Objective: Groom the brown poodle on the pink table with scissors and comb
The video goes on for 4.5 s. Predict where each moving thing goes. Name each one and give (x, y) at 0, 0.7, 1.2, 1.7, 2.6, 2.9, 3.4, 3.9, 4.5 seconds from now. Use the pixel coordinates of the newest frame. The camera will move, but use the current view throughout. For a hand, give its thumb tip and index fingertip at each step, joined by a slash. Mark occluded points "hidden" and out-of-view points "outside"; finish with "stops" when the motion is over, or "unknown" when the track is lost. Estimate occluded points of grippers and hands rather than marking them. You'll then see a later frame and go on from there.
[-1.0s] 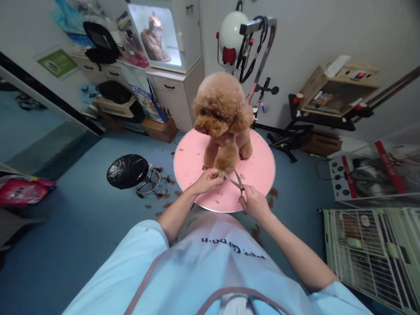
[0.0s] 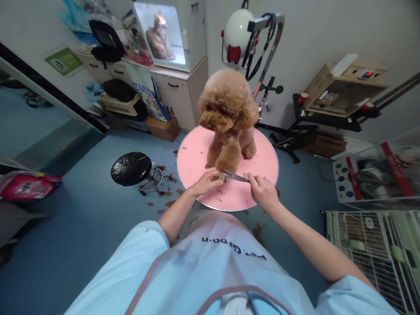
curved steel grooming scissors: (241, 179) (256, 212) (228, 199) (206, 171) (205, 172) (208, 178) (215, 172) (217, 170) (207, 174)
brown poodle: (230, 124) (228, 134) (231, 138) (228, 129) (237, 131) (235, 132) (233, 124) (234, 122) (238, 126)
left hand: (224, 183)/(220, 183) (208, 170)/(205, 167) (206, 163)/(206, 164) (197, 154)/(198, 155) (204, 159)/(205, 161) (203, 155)/(204, 159) (191, 149)/(193, 158) (188, 151)/(190, 159) (191, 150)/(188, 154)
right hand: (253, 183)/(247, 174) (254, 222)/(251, 216) (227, 210)/(225, 204) (208, 183)/(203, 180) (202, 182)/(202, 178) (205, 189)/(205, 185) (217, 181)/(217, 173) (223, 176)/(222, 168) (201, 180)/(202, 176)

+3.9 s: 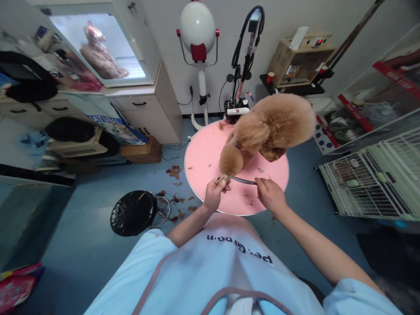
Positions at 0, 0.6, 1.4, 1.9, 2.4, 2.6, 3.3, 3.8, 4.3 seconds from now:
curved steel grooming scissors: (249, 182) (234, 188) (227, 178) (234, 179) (243, 180) (246, 181) (247, 179) (247, 189) (251, 190)
brown poodle: (261, 132) (262, 133) (273, 133) (275, 130) (271, 127) (268, 127) (262, 133) (260, 137) (262, 139)
left hand: (226, 180)/(227, 187) (223, 176)/(222, 181) (235, 181)/(237, 190) (234, 182)/(237, 190) (234, 179)/(232, 184) (234, 181)/(231, 187) (238, 161)/(238, 164) (238, 173)/(241, 174) (241, 178)/(244, 179)
right hand: (260, 186)/(253, 178) (232, 197)/(230, 192) (221, 184)/(221, 179) unknown

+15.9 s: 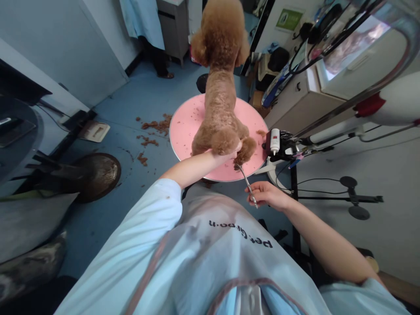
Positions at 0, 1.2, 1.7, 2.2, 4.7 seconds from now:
curved steel grooming scissors: (249, 186) (233, 172) (218, 178) (220, 173) (246, 181)
right hand: (250, 200)/(246, 193) (234, 182)/(231, 179) (220, 185)/(216, 178) (222, 177)/(219, 171) (238, 181)/(240, 179)

